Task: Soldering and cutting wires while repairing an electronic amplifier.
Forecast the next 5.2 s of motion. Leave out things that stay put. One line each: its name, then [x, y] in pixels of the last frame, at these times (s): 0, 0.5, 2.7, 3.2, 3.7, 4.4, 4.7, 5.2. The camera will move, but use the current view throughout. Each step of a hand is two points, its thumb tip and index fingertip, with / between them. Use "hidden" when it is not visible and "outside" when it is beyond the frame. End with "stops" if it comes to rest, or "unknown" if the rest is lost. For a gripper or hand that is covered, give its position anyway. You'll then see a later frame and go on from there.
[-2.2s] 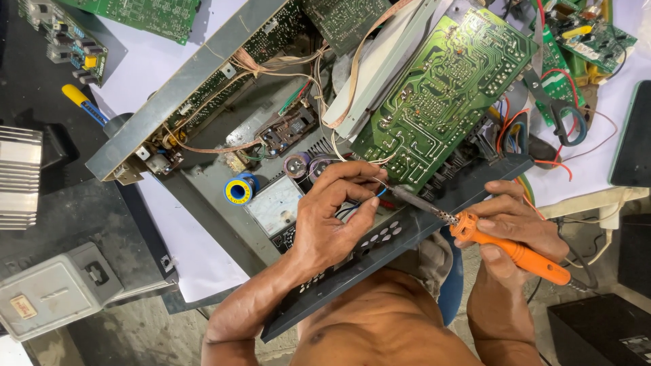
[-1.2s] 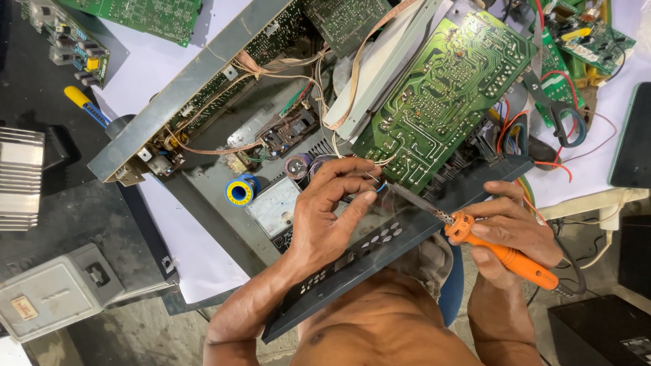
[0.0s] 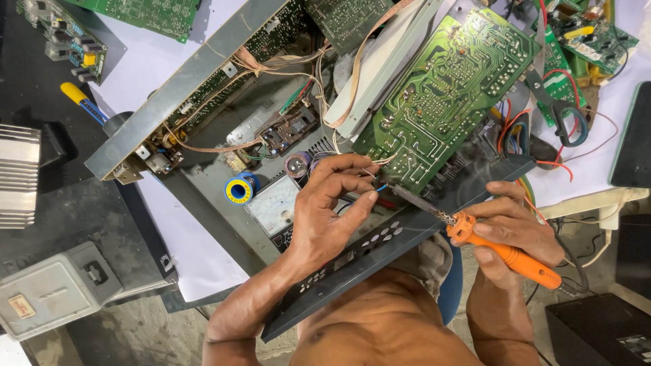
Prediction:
amplifier circuit board with heatsink: [440, 99] [440, 99] [440, 99] [440, 99] [447, 99] [256, 118] [263, 134] [276, 168]
thin blue wire: [380, 188] [381, 187] [369, 182] [349, 180] [342, 143] hidden hidden hidden
left hand: [371, 192]/[371, 193] [371, 192]/[369, 191] [362, 190]/[364, 186] [341, 186]/[340, 186] [336, 149]/[335, 151] [293, 236]/[252, 203] [279, 228]/[260, 211] [272, 228]/[252, 214]

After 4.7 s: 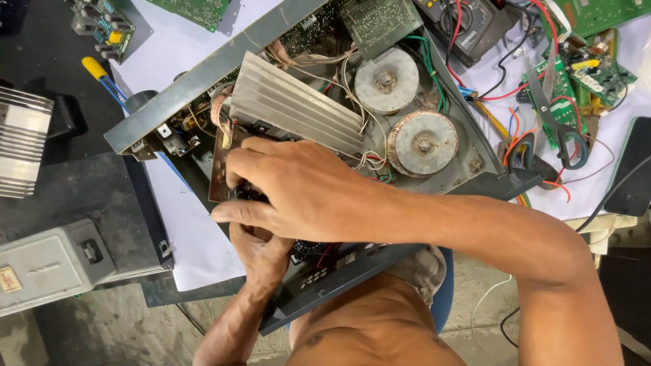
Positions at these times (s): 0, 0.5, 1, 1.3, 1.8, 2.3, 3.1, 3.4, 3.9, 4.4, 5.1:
amplifier circuit board with heatsink: [280, 127] [286, 161] [291, 167] [292, 166] [294, 167] [301, 160] [311, 151] [303, 163] [295, 162] [294, 161] [355, 128]
left hand: [289, 217]/[270, 201] [280, 218]/[261, 203] [281, 220]/[251, 200] [281, 220]/[248, 199] [278, 221]/[252, 197] [298, 215]/[280, 195] [332, 220]/[286, 173] [298, 217]/[279, 199] [275, 208]/[251, 182] [276, 207]/[253, 183] [360, 206]/[335, 140]
right hand: [219, 217]/[241, 189] [342, 172]/[352, 173] [384, 185]/[392, 189] [389, 200]/[393, 202] [381, 200]/[348, 182] [342, 244]/[332, 169] [372, 219]/[317, 168] [376, 190]/[336, 162] [402, 176]/[409, 178] [392, 194]/[404, 196] [363, 219]/[379, 166]

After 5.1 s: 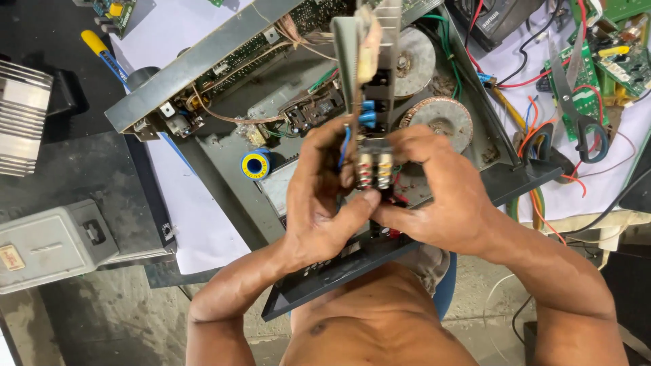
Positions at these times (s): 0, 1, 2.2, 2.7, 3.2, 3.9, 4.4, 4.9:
orange soldering iron: hidden hidden hidden hidden hidden [643, 170] [567, 195] [564, 200]
amplifier circuit board with heatsink: [368, 112] [486, 83] [482, 89] [485, 89] stops
thin blue wire: [345, 145] [381, 157] [410, 163] [431, 178] [430, 146] [440, 150] stops
left hand: [372, 194]/[347, 124] [381, 164]/[382, 160] [402, 169]/[399, 163] [414, 179]/[412, 183] [425, 156]/[421, 144] [436, 158]/[428, 151] stops
right hand: [372, 208]/[391, 153] [539, 100]/[552, 51] [515, 107]/[516, 76] [514, 109]/[517, 95] unknown

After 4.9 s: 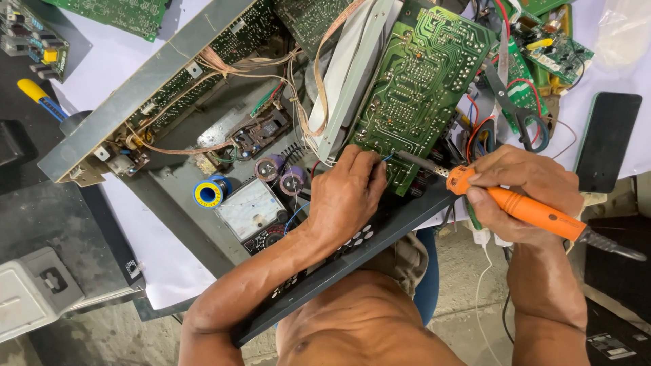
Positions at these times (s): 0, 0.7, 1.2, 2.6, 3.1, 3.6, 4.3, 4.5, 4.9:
thin blue wire: [387, 157] [387, 157] [387, 158] [392, 161] [389, 162] [388, 164] [314, 189] [297, 201] [301, 224]
left hand: [381, 166]/[375, 161] [383, 165]/[377, 160] [383, 165]/[376, 160] [385, 165]/[379, 165] [384, 167]/[378, 166] [385, 169]/[379, 161] [307, 193]/[308, 186] [293, 198]/[295, 194] [292, 204]/[308, 162]
right hand: [468, 185]/[480, 180] [456, 193]/[468, 190] [460, 195]/[471, 187] outside unknown

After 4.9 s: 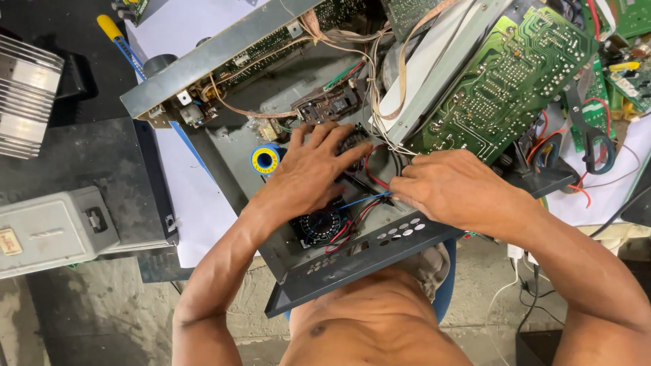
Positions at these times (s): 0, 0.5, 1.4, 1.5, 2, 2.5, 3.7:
left hand: [340, 184]/[367, 144] [361, 184]/[369, 130] [348, 183]/[333, 130] [338, 186]/[333, 130] [336, 172]/[327, 136] [329, 170]/[330, 142] [343, 174]/[339, 151]
right hand: [393, 191]/[408, 195] [393, 183]/[397, 174] [370, 161]/[360, 139] [370, 164]/[362, 141] [383, 174]/[381, 147] [372, 173]/[376, 152] [390, 179]/[373, 163]

